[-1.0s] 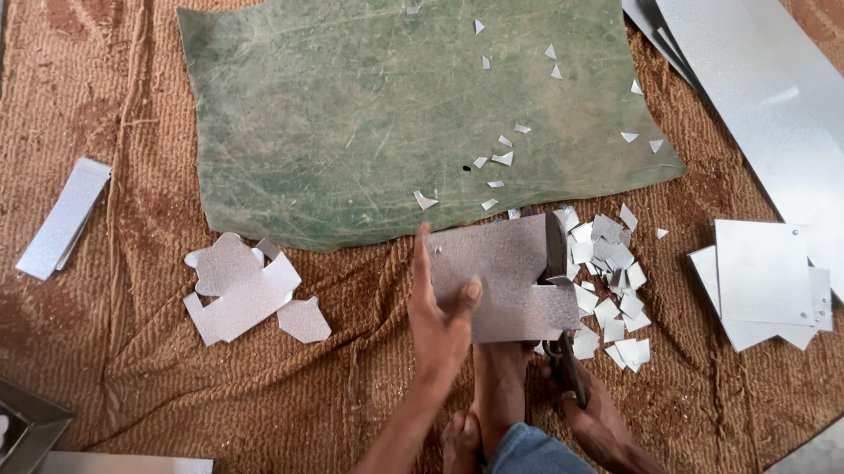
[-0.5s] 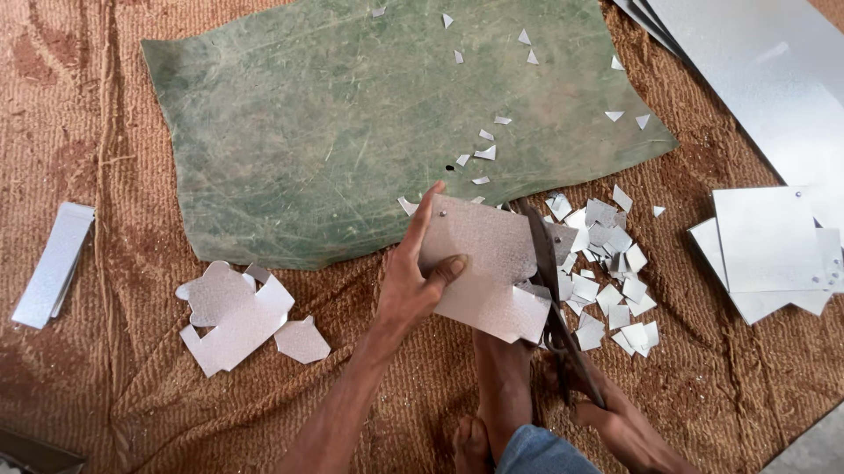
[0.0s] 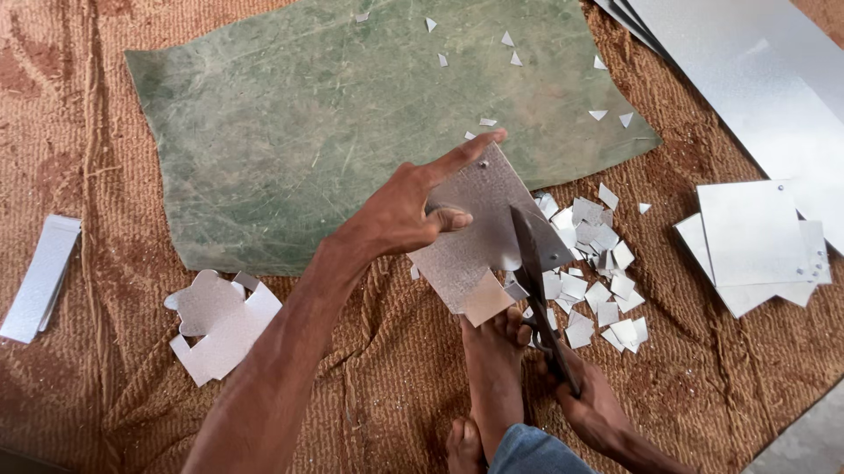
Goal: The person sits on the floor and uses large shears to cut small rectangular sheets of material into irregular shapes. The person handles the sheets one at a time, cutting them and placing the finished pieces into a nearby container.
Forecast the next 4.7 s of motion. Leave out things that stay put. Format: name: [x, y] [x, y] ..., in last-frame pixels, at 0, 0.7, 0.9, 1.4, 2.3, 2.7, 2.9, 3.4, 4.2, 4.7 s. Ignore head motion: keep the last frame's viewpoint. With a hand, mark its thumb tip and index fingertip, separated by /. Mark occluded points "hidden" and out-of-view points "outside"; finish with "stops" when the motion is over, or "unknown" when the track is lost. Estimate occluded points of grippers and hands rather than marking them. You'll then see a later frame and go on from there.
notched silver metal sheet: [483, 234] [479, 280] [483, 287] [483, 287] [515, 316] [535, 314] [535, 316] [491, 308] [455, 276] [460, 286]
large dark metal shears: [539, 305] [545, 309] [547, 317] [541, 299] [534, 254] [531, 248] [531, 247] [542, 283] [537, 305] [535, 305]
left hand: [461, 226]/[490, 141] [462, 274]/[424, 200] [465, 284]/[420, 215] [463, 286]/[411, 222] [499, 314]/[462, 290] [520, 332]/[481, 314] [519, 336]/[474, 316] [471, 305]/[440, 279] [447, 262]/[422, 197] [448, 280]/[423, 215]
right hand: [553, 372]/[539, 368] [575, 402]/[565, 353] [569, 412]/[558, 355] [558, 387]/[542, 356] [576, 413]/[574, 358] [565, 401]/[561, 363] [563, 397]/[559, 362] [559, 376]/[559, 366] [558, 388]/[540, 371] [557, 403]/[547, 350]

